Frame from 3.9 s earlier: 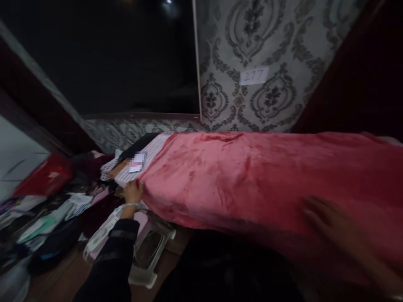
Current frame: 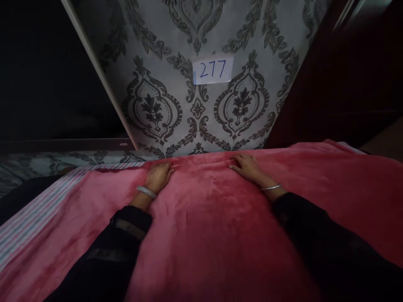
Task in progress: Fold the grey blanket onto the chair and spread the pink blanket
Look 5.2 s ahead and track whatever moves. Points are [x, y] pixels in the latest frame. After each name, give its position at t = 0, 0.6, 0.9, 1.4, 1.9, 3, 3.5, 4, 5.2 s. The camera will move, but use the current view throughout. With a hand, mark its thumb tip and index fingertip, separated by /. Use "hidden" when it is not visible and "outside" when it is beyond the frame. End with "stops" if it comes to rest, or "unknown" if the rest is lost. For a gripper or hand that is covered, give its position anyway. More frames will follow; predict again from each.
pink fleece blanket: [214, 222] [217, 223] [221, 220] [214, 213] [215, 217] [220, 210] [236, 204] [247, 199] [243, 200]
left hand: [173, 169]/[173, 168] [176, 162]/[175, 163] [172, 163]/[171, 165] [99, 177]/[93, 181] [92, 178]/[91, 180] [209, 180]/[207, 166] [204, 175]/[203, 163] [201, 173]/[203, 162] [200, 174]/[201, 163]
right hand: [230, 163]/[229, 158] [231, 155]/[231, 157] [233, 158]/[233, 160] [231, 159]/[232, 161] [232, 157]/[232, 160] [255, 148]/[257, 137] [319, 160]/[316, 155] [370, 156]/[357, 149] [349, 151]/[353, 143]

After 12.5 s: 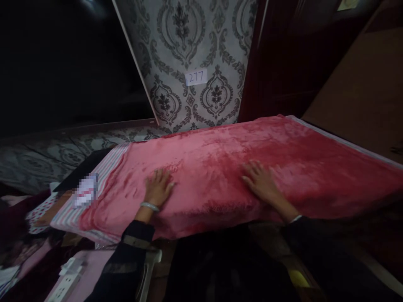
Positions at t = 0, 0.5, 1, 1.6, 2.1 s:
pink fleece blanket: [217, 172] [206, 173] [203, 163] [208, 163] [209, 160]
left hand: [169, 184]/[167, 173] [183, 187]/[181, 174] [180, 184]/[179, 173] [216, 186]/[215, 173] [215, 187]/[213, 174]
right hand: [245, 177]/[243, 167] [225, 183]/[224, 171] [218, 191]/[212, 178] [254, 175]/[252, 164] [262, 172]/[258, 161]

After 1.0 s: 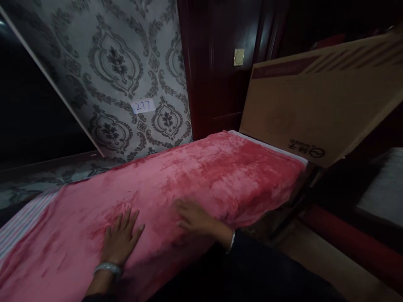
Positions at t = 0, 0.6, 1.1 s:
pink fleece blanket: [161, 193] [167, 191] [167, 188]
left hand: [136, 227]/[135, 213] [179, 215]/[177, 200] [178, 216]/[175, 201]
right hand: [177, 223]/[171, 208] [212, 192]/[210, 181] [217, 188]/[213, 178]

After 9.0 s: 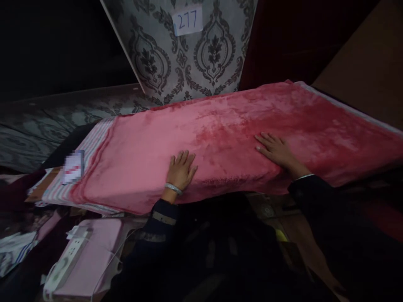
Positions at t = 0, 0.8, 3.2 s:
left hand: [196, 166]/[194, 155] [182, 160]/[188, 153] [103, 194]/[104, 176]
right hand: [256, 147]/[255, 136] [184, 208]/[173, 196] [266, 155]/[259, 145]

